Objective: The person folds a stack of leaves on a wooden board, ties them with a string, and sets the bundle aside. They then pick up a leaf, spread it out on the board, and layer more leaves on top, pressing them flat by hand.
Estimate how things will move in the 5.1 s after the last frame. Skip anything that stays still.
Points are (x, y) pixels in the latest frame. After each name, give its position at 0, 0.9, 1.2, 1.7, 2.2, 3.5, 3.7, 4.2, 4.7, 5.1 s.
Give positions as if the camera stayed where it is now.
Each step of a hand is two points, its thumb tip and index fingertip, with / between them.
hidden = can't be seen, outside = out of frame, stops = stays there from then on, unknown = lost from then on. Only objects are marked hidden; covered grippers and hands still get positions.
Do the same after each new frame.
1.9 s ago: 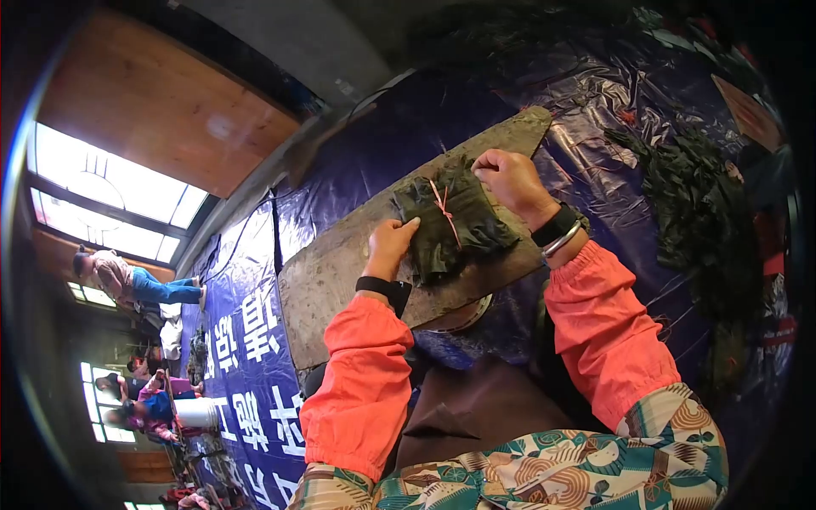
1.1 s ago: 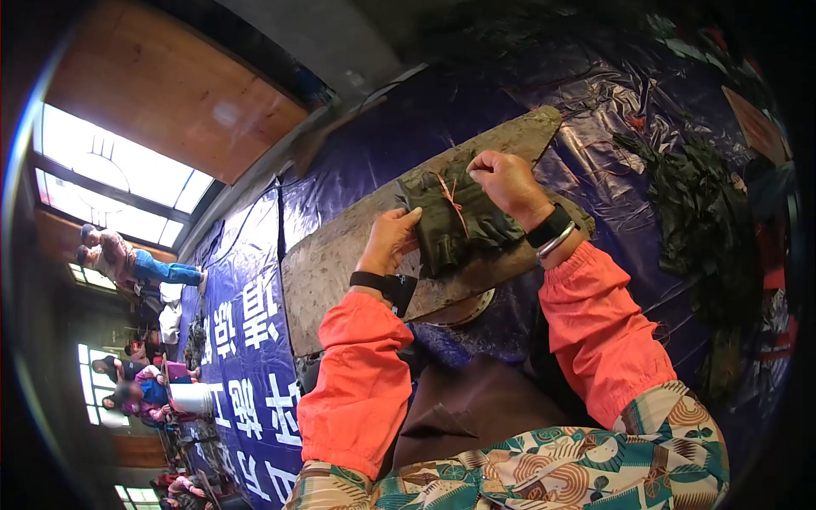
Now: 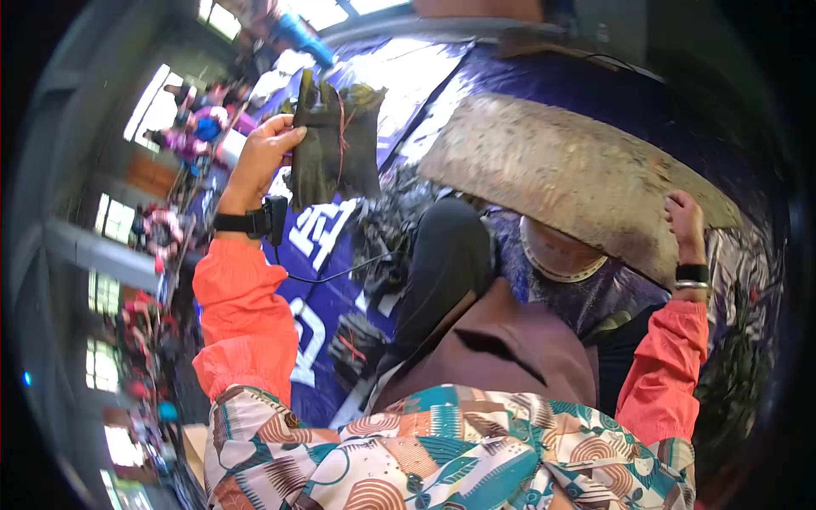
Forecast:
dark green leaf bundle tied with red string: (338, 143) (334, 377) (340, 349) (350, 345) stops
left hand: (305, 130)/(310, 127) (319, 384)/(321, 384) (325, 351)/(326, 349) (333, 367)/(328, 370) (378, 326)/(374, 320) (293, 311)/(297, 306) (278, 305)/(282, 300) (403, 180)/(406, 179) (433, 203)/(421, 201) (407, 203)/(408, 203)
right hand: (670, 200)/(666, 195) (643, 228)/(640, 225) (610, 233)/(610, 231) (575, 237)/(575, 235) (562, 265)/(560, 263) (546, 275)/(546, 273) (543, 280)/(542, 278) (567, 292)/(568, 289) (573, 299)/(575, 297) (565, 290)/(566, 287)

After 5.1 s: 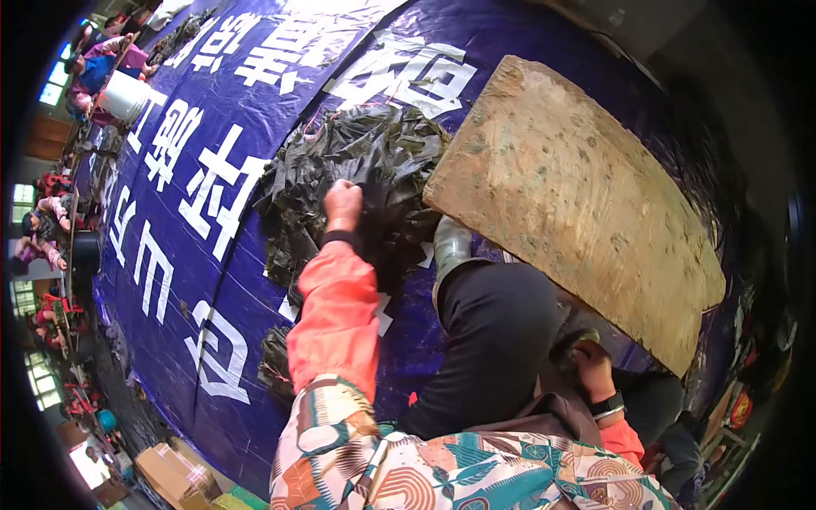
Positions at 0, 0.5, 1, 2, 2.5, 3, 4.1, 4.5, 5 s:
long dark green kelp leaf: (357, 172) (293, 175) hidden (681, 247) (672, 242) (680, 258) (697, 275) (710, 252) (711, 231)
left hand: (353, 187)/(353, 185) (144, 150)/(165, 114) unknown
right hand: (578, 352)/(578, 347) (597, 368)/(597, 362) (680, 400)/(685, 390) (708, 334)/(715, 318) (704, 299)/(713, 289) (718, 302)/(719, 296) (737, 309)/(742, 294) (730, 291)/(730, 276) (697, 316)/(698, 307)

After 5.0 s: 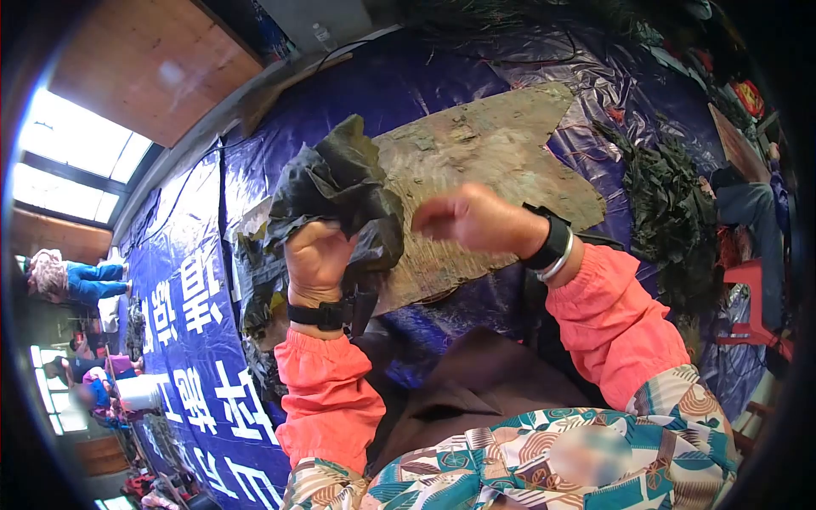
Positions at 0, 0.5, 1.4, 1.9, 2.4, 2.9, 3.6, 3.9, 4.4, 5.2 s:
long dark green kelp leaf: (329, 194) (341, 194) (394, 201) (388, 203) (384, 212) (413, 219) (404, 198) (405, 208) (384, 212) (392, 232)
left hand: (329, 223)/(328, 201) (351, 213)/(341, 183) (392, 241)/(379, 180) (368, 224)/(363, 191) (365, 205)/(363, 193) (360, 225)/(366, 213) (316, 179)/(322, 172) (306, 179)/(301, 167) (377, 258)/(368, 252) (359, 221)/(359, 196)
right hand: (427, 234)/(418, 228) (429, 173)/(435, 163) (536, 92)/(533, 88) (531, 154)/(515, 142) (526, 149)/(523, 143) (542, 148)/(534, 147) (548, 139)/(556, 135) (586, 112)/(587, 103) (550, 137)/(560, 121) (574, 104)/(568, 75)

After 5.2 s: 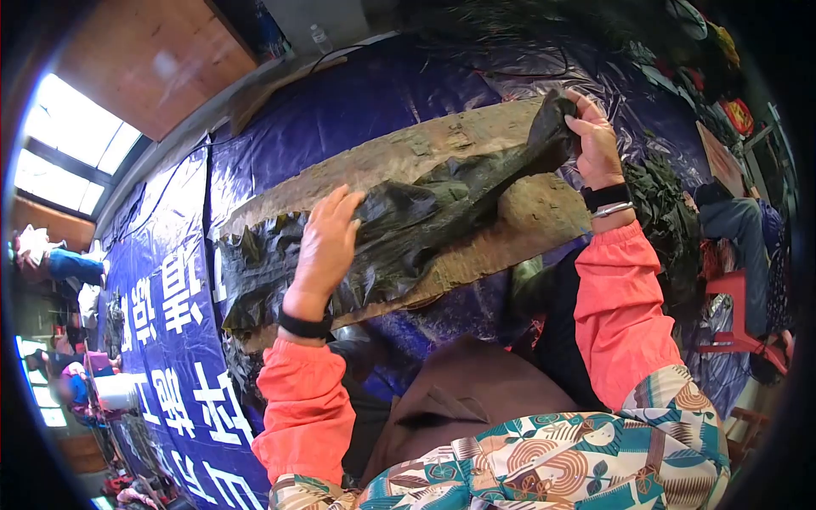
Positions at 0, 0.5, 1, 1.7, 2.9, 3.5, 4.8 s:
long dark green kelp leaf: (389, 232) (389, 218) (393, 208) (410, 227) (430, 212) (378, 229) (334, 223)
left hand: (355, 221)/(357, 195) (352, 166)/(349, 161) (416, 253)/(410, 248) (443, 169)/(445, 152) (436, 227)/(449, 185) (255, 265)/(241, 236) (232, 277)/(224, 268)
right hand: (569, 117)/(565, 90) (565, 125)/(565, 103) (499, 215)/(496, 205) (496, 161)/(489, 155) (579, 118)/(577, 102) (567, 134)/(572, 127) (349, 270)/(339, 257)

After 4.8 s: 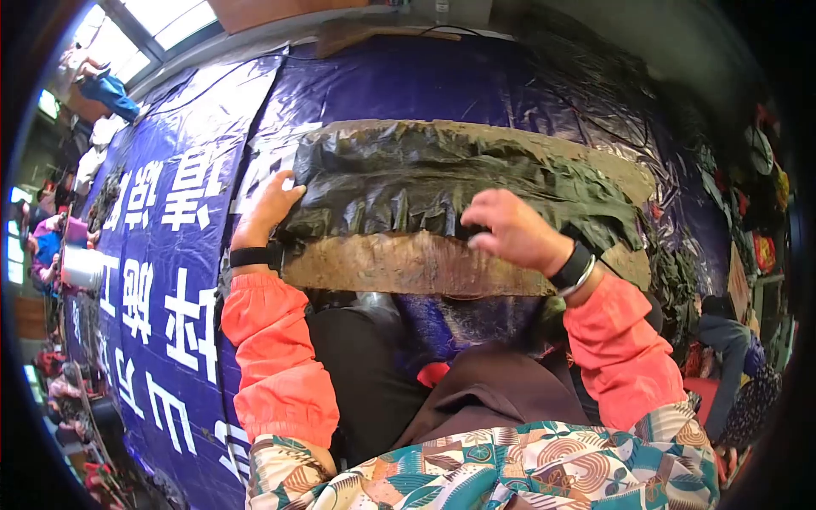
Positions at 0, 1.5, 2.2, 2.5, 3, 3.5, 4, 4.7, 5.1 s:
long dark green kelp leaf: (440, 185) (499, 197) (488, 196) (481, 185) (494, 186) (486, 184) (504, 195) (493, 203) (509, 210)
left hand: (305, 191)/(293, 177) (291, 288)/(293, 281) (312, 283)/(299, 258) (585, 291)/(594, 261) (557, 242)/(555, 230) (543, 234)/(542, 215) (541, 227)/(541, 209) (557, 186)/(562, 177) (569, 191)/(567, 187)
right hand: (478, 240)/(475, 224) (723, 217)/(721, 206) (649, 226)/(646, 231) (624, 222)/(624, 217) (625, 222)/(623, 207) (615, 230)/(621, 225) (644, 243)/(642, 243) (650, 222)/(648, 220) (628, 239)/(625, 233)

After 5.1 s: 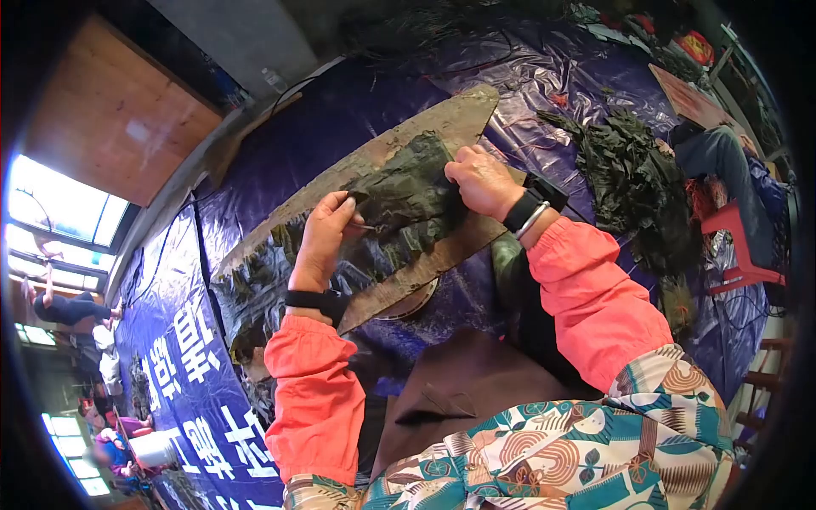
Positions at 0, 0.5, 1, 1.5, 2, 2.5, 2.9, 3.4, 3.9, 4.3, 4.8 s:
long dark green kelp leaf: (370, 232) (374, 226) (357, 230) (396, 222) (418, 208) (398, 219) (360, 232) (324, 245) (316, 259) (315, 239) (315, 241)
left hand: (355, 205)/(359, 199) (373, 222)/(369, 213) (342, 225)/(338, 205) (418, 145)/(420, 129) (423, 120)/(427, 109) (410, 200)/(413, 174) (250, 285)/(240, 268) (230, 348)/(233, 349) (218, 344)/(214, 335) (228, 347)/(211, 340) (183, 373)/(177, 366)
right hand: (468, 181)/(461, 179) (509, 145)/(503, 142) (490, 147)/(488, 145) (492, 174)/(488, 171) (509, 182)/(505, 182) (461, 156)/(464, 154) (490, 136)/(496, 134) (326, 264)/(310, 248) (240, 357)/(214, 339) (213, 314)/(211, 313) (255, 320)/(249, 310)

